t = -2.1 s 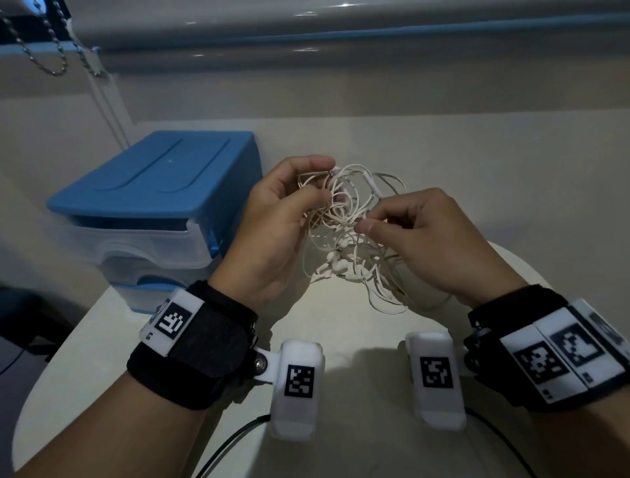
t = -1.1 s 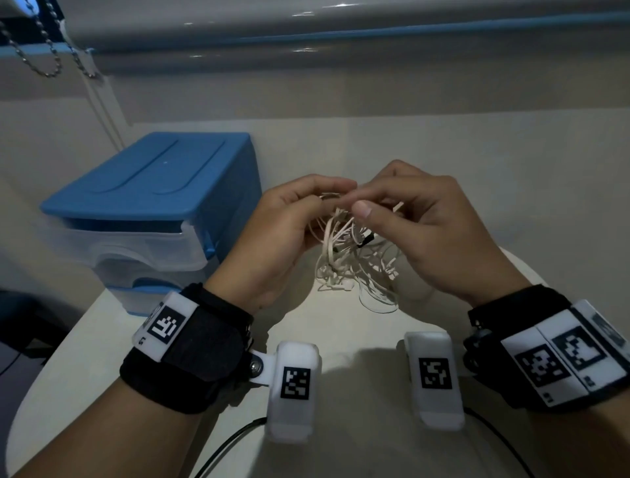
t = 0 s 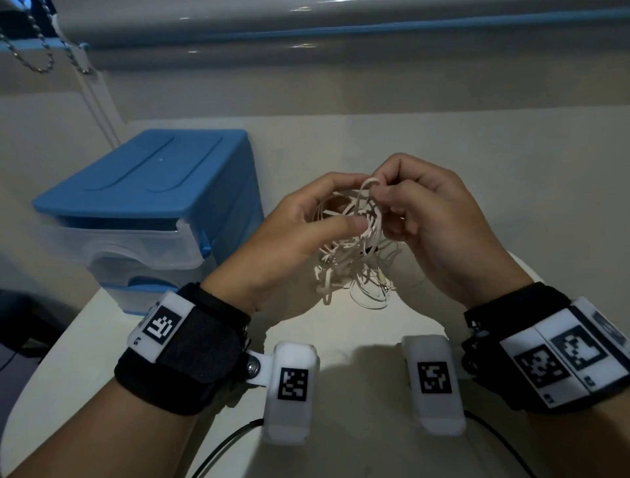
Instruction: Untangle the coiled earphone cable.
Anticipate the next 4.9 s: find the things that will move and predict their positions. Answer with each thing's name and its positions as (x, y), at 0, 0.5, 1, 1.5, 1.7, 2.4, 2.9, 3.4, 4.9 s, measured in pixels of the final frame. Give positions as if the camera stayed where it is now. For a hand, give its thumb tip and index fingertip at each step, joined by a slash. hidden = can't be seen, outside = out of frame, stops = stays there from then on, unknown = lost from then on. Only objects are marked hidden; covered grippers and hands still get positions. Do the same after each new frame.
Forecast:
tangled white earphones: (354, 239) (356, 247) (345, 257) (354, 260) (349, 257) (346, 259) (338, 244) (336, 242) (341, 250)
left hand: (368, 228)/(374, 190) (343, 230)/(341, 221) (347, 218)/(358, 212) (344, 222)/(358, 224) (345, 208)/(355, 201) (340, 229)/(351, 224) (320, 202)/(333, 187) (319, 195)/(330, 173) (325, 214)/(367, 190)
right hand: (376, 195)/(378, 200) (436, 187)/(431, 179) (362, 196)/(335, 223) (469, 119)/(434, 113) (434, 135)/(404, 143) (448, 122)/(440, 135) (460, 158)/(461, 176) (424, 152)/(423, 182) (357, 247)/(352, 253)

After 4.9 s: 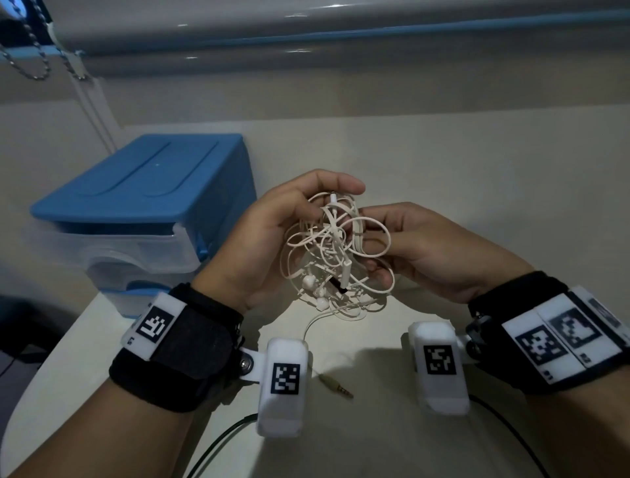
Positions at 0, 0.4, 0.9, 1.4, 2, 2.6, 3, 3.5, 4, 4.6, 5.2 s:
tangled white earphones: (337, 251) (345, 252) (338, 256) (349, 266) (347, 271) (346, 266) (341, 272) (348, 276) (341, 270) stops
left hand: (320, 216)/(361, 192) (327, 212)/(352, 190) (334, 226)/(349, 182) (349, 234)/(357, 233) (344, 230)/(336, 220) (340, 209)/(353, 217) (335, 200)/(354, 214) (349, 230)/(357, 229) (341, 220)/(348, 217) (338, 210)/(350, 210) (339, 215)/(354, 217)
right hand: (352, 248)/(347, 253) (383, 172)/(380, 168) (328, 252)/(358, 254) (387, 164)/(396, 167) (373, 179)/(377, 219) (445, 146)/(429, 162) (383, 182)/(394, 205) (418, 150)/(409, 160) (526, 142)/(522, 143) (346, 221)/(354, 242) (487, 115)/(470, 132)

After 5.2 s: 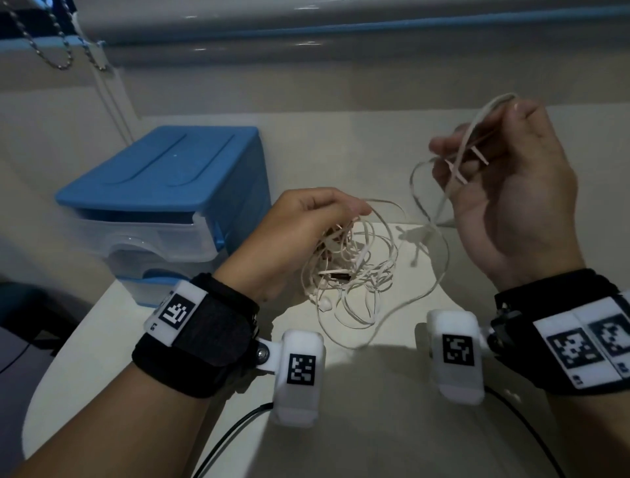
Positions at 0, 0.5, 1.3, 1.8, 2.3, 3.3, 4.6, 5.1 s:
tangled white earphones: (352, 266) (349, 250) (350, 242) (355, 246) (356, 251) (360, 244) (367, 242) (351, 231)
left hand: (353, 209)/(368, 212) (326, 207)/(345, 173) (320, 199)/(346, 168) (342, 206)/(365, 173) (355, 208)/(375, 193) (353, 214)/(360, 203) (370, 230)/(376, 206) (328, 184)/(343, 188)
right hand: (508, 111)/(491, 128) (467, 132)/(426, 181) (428, 170)/(438, 191) (378, 208)/(375, 209) (448, 148)/(442, 154) (376, 210)/(375, 193) (398, 174)/(399, 189) (432, 164)/(449, 130)

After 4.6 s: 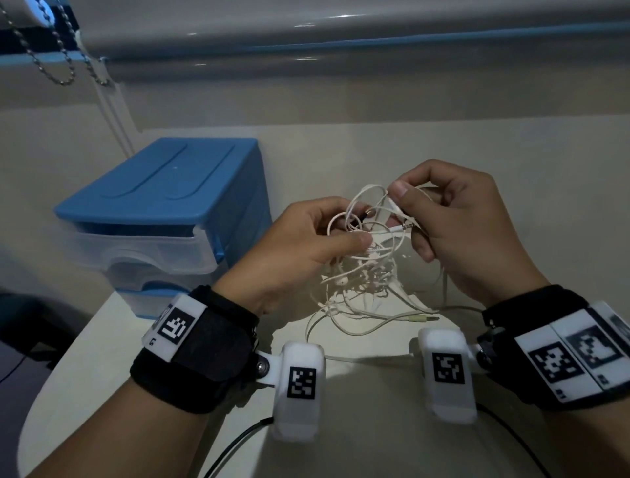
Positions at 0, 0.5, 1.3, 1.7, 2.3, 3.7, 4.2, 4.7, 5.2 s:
tangled white earphones: (366, 252) (351, 241) (364, 254) (354, 261) (346, 253) (342, 263) (353, 265) (343, 267) (344, 271)
left hand: (369, 240)/(375, 217) (327, 195)/(342, 199) (352, 227)/(358, 203) (351, 225)/(361, 214) (310, 195)/(329, 188) (313, 196)/(331, 188) (347, 213)/(359, 197) (339, 195)/(343, 197) (339, 199)/(330, 212)
right hand: (396, 184)/(397, 199) (430, 175)/(446, 141) (407, 196)/(400, 207) (383, 207)/(379, 227) (442, 157)/(464, 131) (437, 192)/(421, 190) (368, 231)/(371, 213) (427, 195)/(428, 195) (401, 267)/(401, 255)

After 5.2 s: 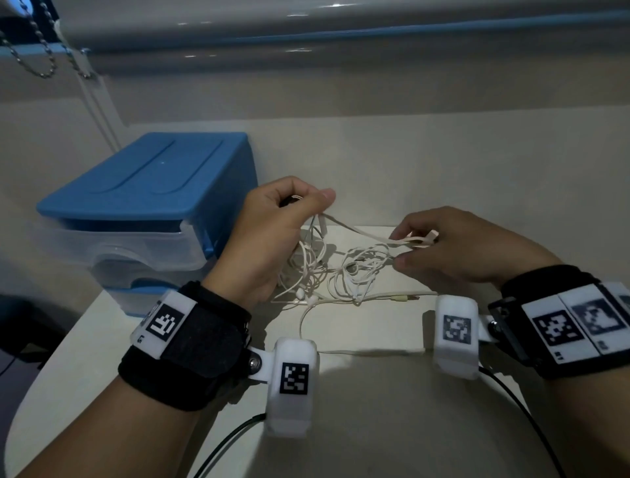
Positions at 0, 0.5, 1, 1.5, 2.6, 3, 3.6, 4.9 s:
tangled white earphones: (337, 266) (342, 263) (346, 266) (342, 270) (348, 271) (370, 265) stops
left hand: (331, 193)/(322, 206) (342, 218)/(340, 216) (353, 227)/(355, 228) (321, 219)/(346, 173) (336, 194)/(342, 209) (304, 165)/(300, 179) (318, 171)/(332, 190) (310, 195)/(316, 180)
right hand: (394, 261)/(393, 249) (383, 242)/(383, 235) (405, 196)/(399, 196) (409, 234)/(398, 221) (364, 210)/(368, 209) (390, 195)/(394, 195) (385, 200)/(389, 199) (382, 210)/(386, 209)

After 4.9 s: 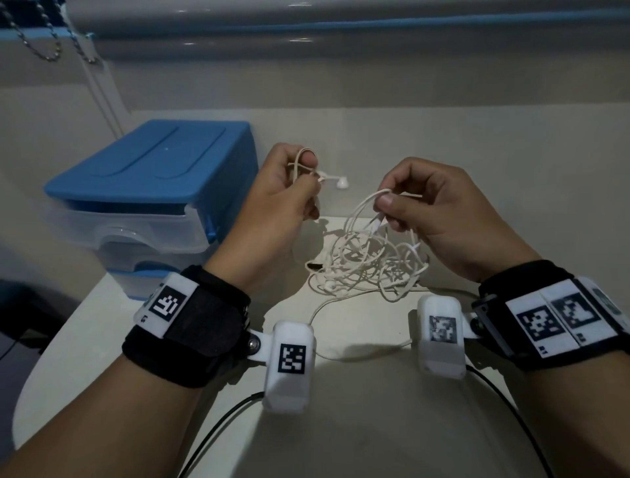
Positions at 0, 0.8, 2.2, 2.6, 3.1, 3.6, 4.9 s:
tangled white earphones: (364, 256) (366, 247) (363, 256) (382, 256) (358, 259) (368, 268) (371, 251)
left hand: (311, 184)/(317, 169) (354, 197)/(352, 181) (345, 195)/(348, 179) (323, 173)/(352, 172) (343, 193)/(355, 186) (373, 271)/(382, 243) (366, 211)/(365, 209)
right hand: (381, 201)/(384, 200) (355, 209)/(349, 183) (353, 199)/(343, 239) (477, 121)/(468, 141) (442, 122)/(422, 136) (451, 131)/(463, 100) (390, 179)/(387, 187)

